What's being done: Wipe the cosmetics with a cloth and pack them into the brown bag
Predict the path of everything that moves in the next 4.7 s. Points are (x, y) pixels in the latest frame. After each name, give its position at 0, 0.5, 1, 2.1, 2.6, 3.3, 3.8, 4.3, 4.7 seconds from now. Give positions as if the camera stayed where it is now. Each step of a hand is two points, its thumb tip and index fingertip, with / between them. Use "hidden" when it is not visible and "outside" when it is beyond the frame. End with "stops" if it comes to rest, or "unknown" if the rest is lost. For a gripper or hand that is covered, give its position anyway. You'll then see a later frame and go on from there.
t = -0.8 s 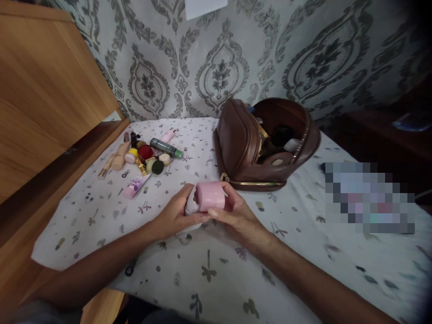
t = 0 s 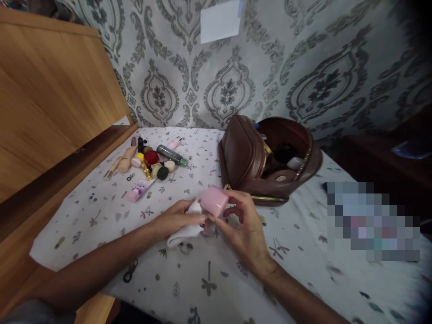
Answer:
pink round jar: (215, 201) (202, 214) (208, 215) (280, 116) (261, 126) (255, 133) (257, 133) stops
white wiping cloth: (189, 228) (181, 210) hidden (197, 218) (194, 218) (192, 218) (193, 221) stops
left hand: (211, 217)/(208, 219) (194, 193)/(183, 205) (197, 206)/(196, 207) (204, 201)/(194, 223) unknown
right hand: (212, 212)/(221, 193) (200, 231)/(205, 202) (206, 231)/(206, 203) (280, 117)/(288, 105) (263, 129)/(259, 125) (254, 133)/(258, 128) (254, 134)/(258, 133) (261, 137)/(258, 124) (258, 136)/(261, 134)

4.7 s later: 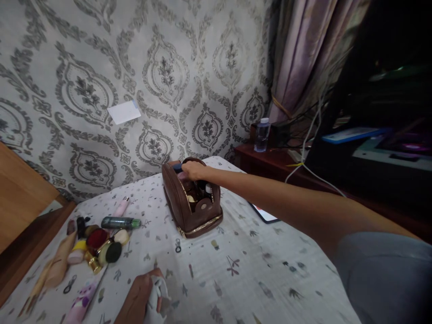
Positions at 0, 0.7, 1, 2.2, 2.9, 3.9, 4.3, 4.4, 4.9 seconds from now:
white wiping cloth: (158, 295) (157, 300) (154, 309) hidden hidden (132, 270) (149, 269) (141, 267) (119, 271)
clear bottle with green cap: (121, 223) (121, 223) (121, 223) (121, 223) (116, 220) (148, 251) (157, 251) (152, 251) (140, 255)
left hand: (156, 270)/(161, 300) (151, 269)/(158, 301) (152, 271)/(159, 300) (100, 240)/(109, 228) (107, 227)/(113, 217) (138, 240)/(136, 235) (150, 240)/(150, 254) (139, 244)/(141, 258) (130, 274)/(125, 263)
right hand: (182, 177)/(184, 174) (179, 177)/(183, 171) (180, 176)/(184, 173) (141, 252)/(156, 267) (147, 253)/(148, 256) (149, 256)/(150, 253) (151, 258)/(149, 253) (150, 255)/(149, 251) (149, 246)/(149, 241)

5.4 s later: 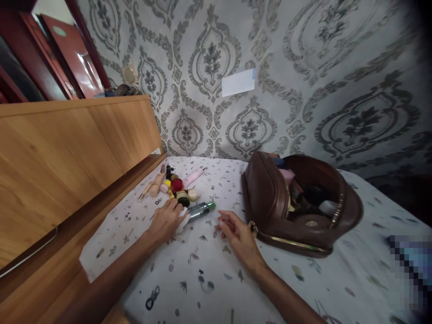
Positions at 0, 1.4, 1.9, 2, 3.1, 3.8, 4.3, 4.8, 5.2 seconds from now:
white wiping cloth: (183, 220) (176, 203) (180, 230) (184, 227) (186, 236) (192, 241) (204, 248) (194, 236) (209, 248)
black cosmetic tube: (168, 172) (189, 186) (203, 237) (202, 238) (205, 242) (208, 241) (215, 246) (209, 242) (217, 247)
left hand: (186, 210)/(181, 213) (188, 196)/(184, 197) (188, 224)/(186, 214) (185, 224)/(185, 213) (181, 230)/(188, 226) (189, 236)/(196, 228) (194, 245)/(208, 235) (188, 232)/(198, 224) (194, 246)/(211, 234)
right hand: (219, 220)/(216, 213) (216, 220)/(212, 214) (216, 228)/(213, 226) (217, 238)/(213, 231) (224, 254)/(224, 256) (225, 254)/(222, 258) (223, 258)/(222, 259) (225, 257)/(226, 263) (227, 258)/(224, 259)

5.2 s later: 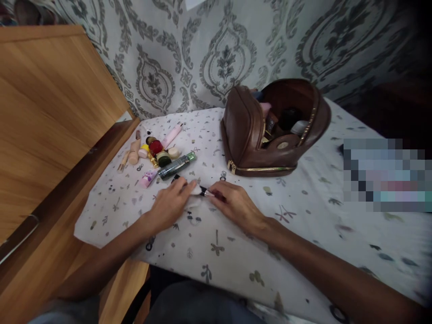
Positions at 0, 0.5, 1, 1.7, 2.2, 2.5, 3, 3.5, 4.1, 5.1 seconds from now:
white wiping cloth: (194, 193) (175, 192) (197, 197) (210, 208) (215, 207) (199, 200) (185, 185) (182, 175) (210, 190) hidden
black cosmetic tube: (202, 190) (191, 187) (203, 193) (191, 170) (211, 162) (217, 166) (220, 178) (255, 167) (312, 52) hidden
left hand: (181, 195)/(195, 181) (172, 184)/(177, 179) (185, 198)/(197, 184) (202, 202)/(210, 184) (215, 189)/(216, 176) (204, 190)/(206, 186) (192, 172)/(189, 182) (203, 183)/(191, 183) (214, 179)/(206, 175) unknown
right hand: (211, 195)/(209, 197) (209, 195)/(208, 199) (208, 196)/(209, 192) (208, 197)/(203, 191) (215, 202)/(205, 179) (211, 194)/(209, 178) (233, 172)/(223, 165) (290, 159)/(245, 156) (322, 35)/(318, 32) (257, 91)/(253, 87)

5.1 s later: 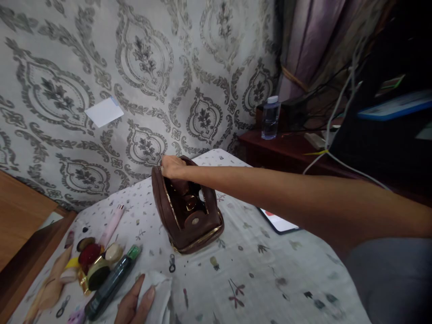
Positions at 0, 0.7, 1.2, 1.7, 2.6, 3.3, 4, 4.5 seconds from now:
white wiping cloth: hidden hidden hidden (161, 297) (150, 310) outside outside outside
pair of slim beige makeup tubes: (37, 302) (37, 302) (37, 302) (37, 302) (37, 302) (37, 302) (18, 303) (2, 305)
right hand: (165, 174)/(163, 169) (161, 170)/(166, 170) (167, 175)/(166, 174) (169, 151)/(178, 164) (146, 311)/outside outside outside outside

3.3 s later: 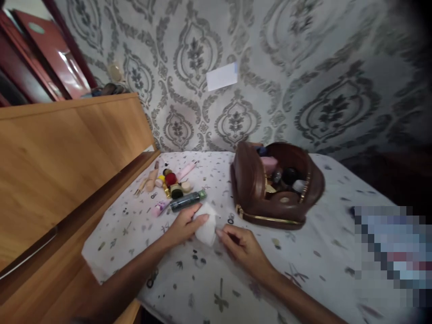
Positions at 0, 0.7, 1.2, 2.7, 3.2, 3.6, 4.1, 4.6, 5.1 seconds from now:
white wiping cloth: (206, 224) (137, 189) (129, 187) (188, 213) (203, 200) (222, 221) (217, 230) (202, 253) (215, 257)
pair of slim beige makeup tubes: (142, 184) (139, 180) (136, 176) (211, 229) (216, 225) (210, 201) (217, 209) (225, 231) (232, 234)
left hand: (208, 215)/(203, 221) (140, 182)/(136, 186) (134, 186)/(134, 188) (192, 203)/(185, 214) (204, 191)/(205, 203) (223, 211)/(222, 214) (227, 223)/(222, 226) (214, 250)/(207, 245) (230, 251)/(218, 247)
right hand: (216, 230)/(230, 248) (209, 224)/(221, 243) (212, 226)/(223, 244) (221, 231)/(220, 232) (219, 235)/(222, 236) (221, 239)/(227, 243) (232, 227)/(230, 230) (248, 215)/(247, 226) (258, 215)/(256, 228)

